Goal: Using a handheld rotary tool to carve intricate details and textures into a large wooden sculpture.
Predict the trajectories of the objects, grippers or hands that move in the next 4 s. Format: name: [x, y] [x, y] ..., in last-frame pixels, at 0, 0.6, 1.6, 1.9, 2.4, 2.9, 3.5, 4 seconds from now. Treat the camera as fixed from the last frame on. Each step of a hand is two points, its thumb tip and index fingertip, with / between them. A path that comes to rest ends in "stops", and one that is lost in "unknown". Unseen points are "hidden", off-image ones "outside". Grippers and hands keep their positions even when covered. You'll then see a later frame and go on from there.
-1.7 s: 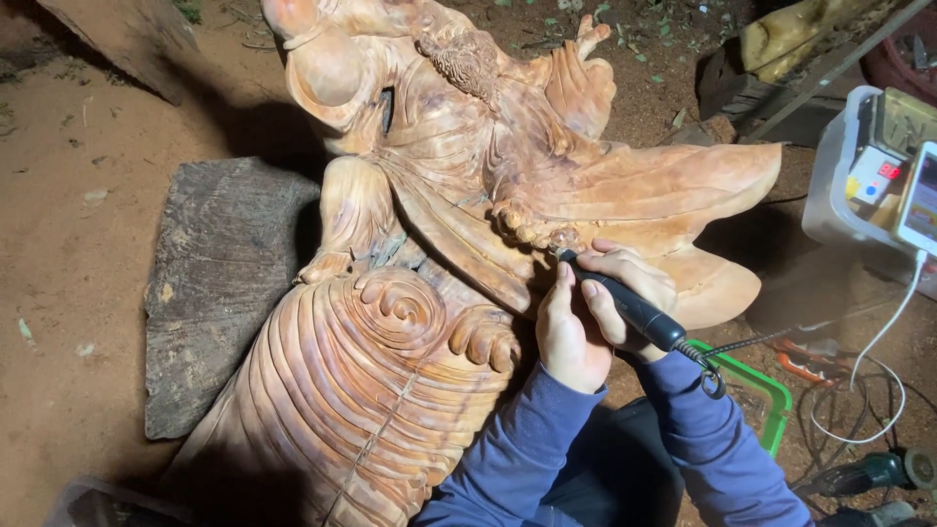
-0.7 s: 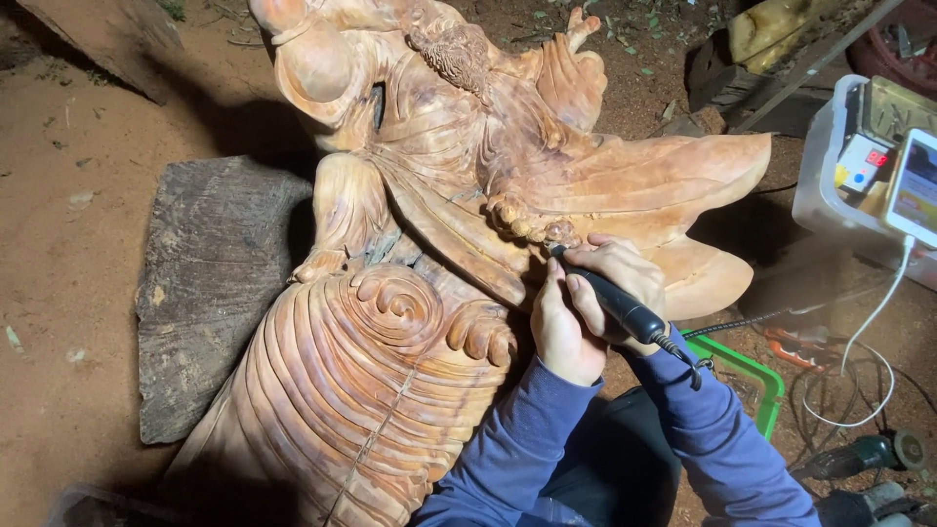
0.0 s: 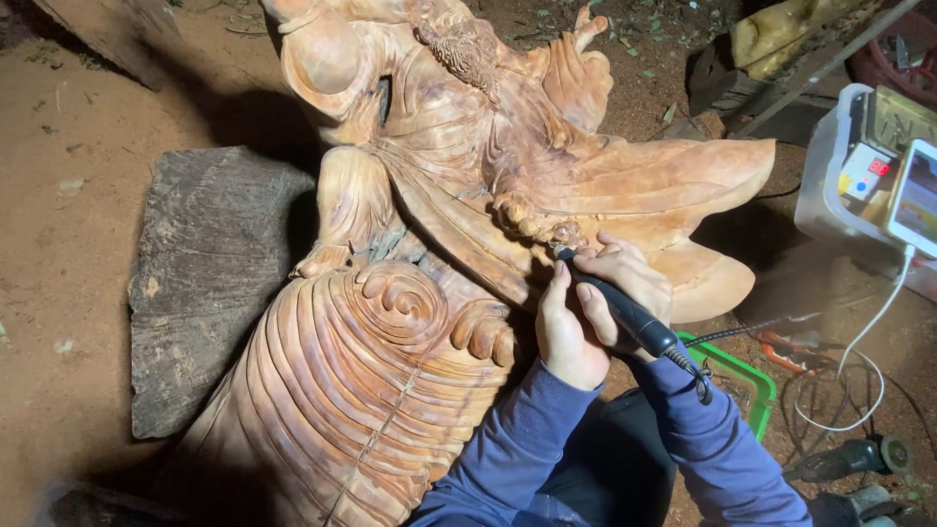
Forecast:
black corded rotary carving tool: [624, 309] [626, 332] [605, 371] [589, 330] [585, 307] [582, 310] [564, 328] [555, 310]
left hand: [563, 243]/[589, 244] [582, 261]/[603, 263] [568, 300]/[570, 303] [564, 268]/[568, 272] [571, 262]/[575, 269] [565, 266]/[568, 266] [546, 274]/[562, 281] [547, 258]/[564, 271]
right hand: [578, 290]/[573, 264] [583, 324]/[587, 284] [614, 418]/[628, 360] [593, 356]/[600, 324] [580, 328]/[579, 300] [584, 331]/[582, 303] [546, 353]/[561, 359] [540, 329]/[546, 343]

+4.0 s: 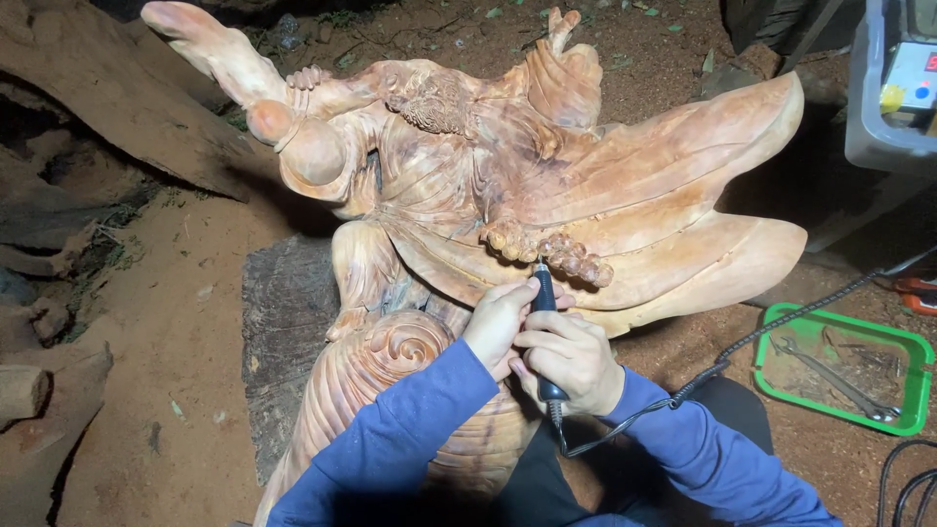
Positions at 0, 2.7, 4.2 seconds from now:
black corded rotary carving tool: [546, 332] [667, 451] [545, 333]
left hand: [538, 279]/[563, 287] [412, 387]/[415, 396] [538, 286]/[561, 292]
right hand: [514, 360]/[531, 370] [628, 493]/[642, 493] [508, 355]/[525, 364]

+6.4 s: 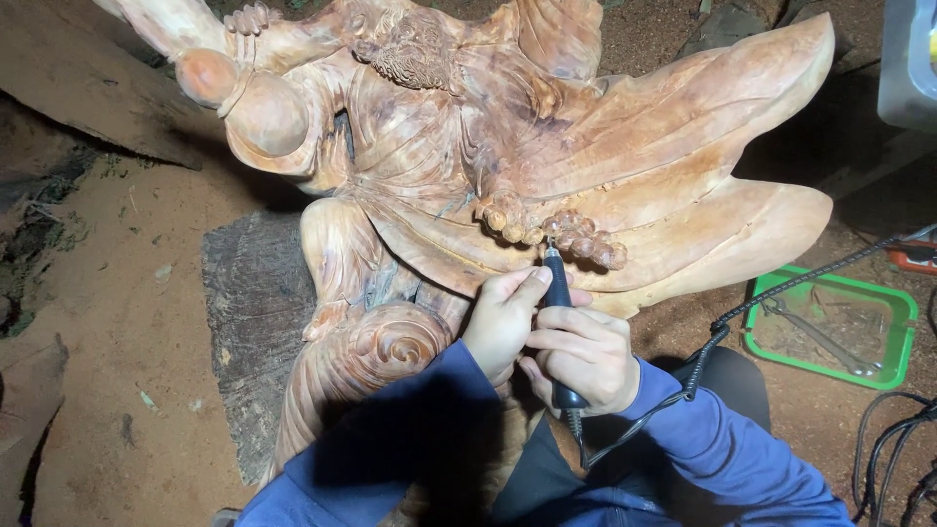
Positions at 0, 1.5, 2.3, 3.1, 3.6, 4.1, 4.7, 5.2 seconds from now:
black corded rotary carving tool: [559, 328] [564, 334] [563, 332] [561, 329] [546, 360] [527, 346] [529, 337] [551, 386]
left hand: [550, 273]/[578, 277] [560, 276]/[583, 279] [562, 278]/[584, 279] [562, 281]/[581, 285] [545, 305]/[563, 321] [544, 295]/[532, 315] [547, 281]/[521, 306] [549, 328]/[561, 325]
right hand: [525, 360]/[545, 372] [528, 365]/[546, 378] [525, 362]/[542, 373] [527, 366]/[548, 372] [491, 409]/[524, 403] [480, 377]/[501, 388] [489, 376]/[504, 370] [505, 454]/[546, 449]

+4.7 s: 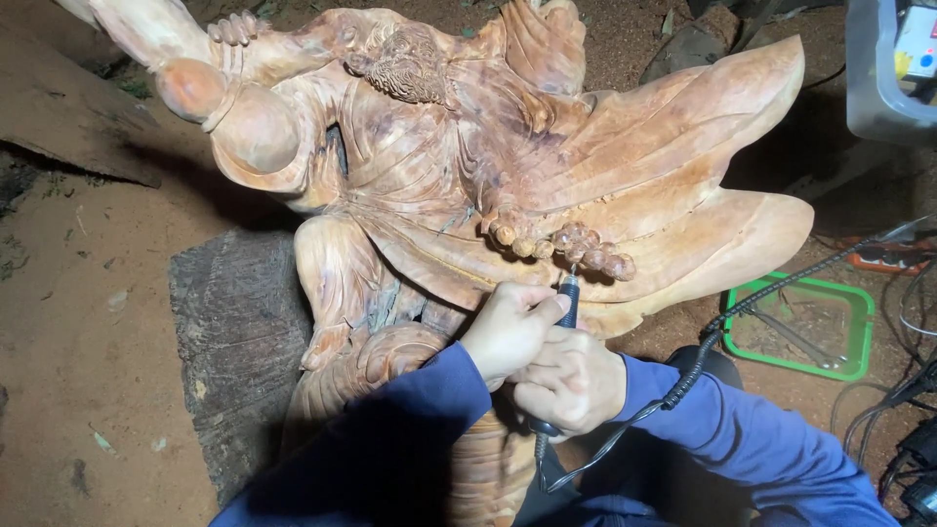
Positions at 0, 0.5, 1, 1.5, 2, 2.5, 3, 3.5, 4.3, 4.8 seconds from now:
black corded rotary carving tool: [555, 357] [586, 407] [640, 438] [618, 384] [604, 383] [596, 375] [593, 370] [598, 370] stops
left hand: [564, 298]/[543, 325] [577, 348]/[586, 342] [614, 356]/[624, 359] [602, 310]/[609, 314] [593, 309]/[606, 304] [585, 304]/[601, 299] [584, 304]/[597, 298] [589, 302]/[597, 295] [593, 304]/[600, 299] [593, 305]/[601, 304]
right hand: [522, 402]/[531, 393] [550, 485]/[587, 475] [628, 525]/[634, 498] [614, 449]/[618, 445] [588, 433]/[593, 435] [582, 420]/[586, 427] [579, 417]/[583, 423] [580, 417]/[587, 424] [588, 417]/[593, 424] [588, 418]/[594, 426]

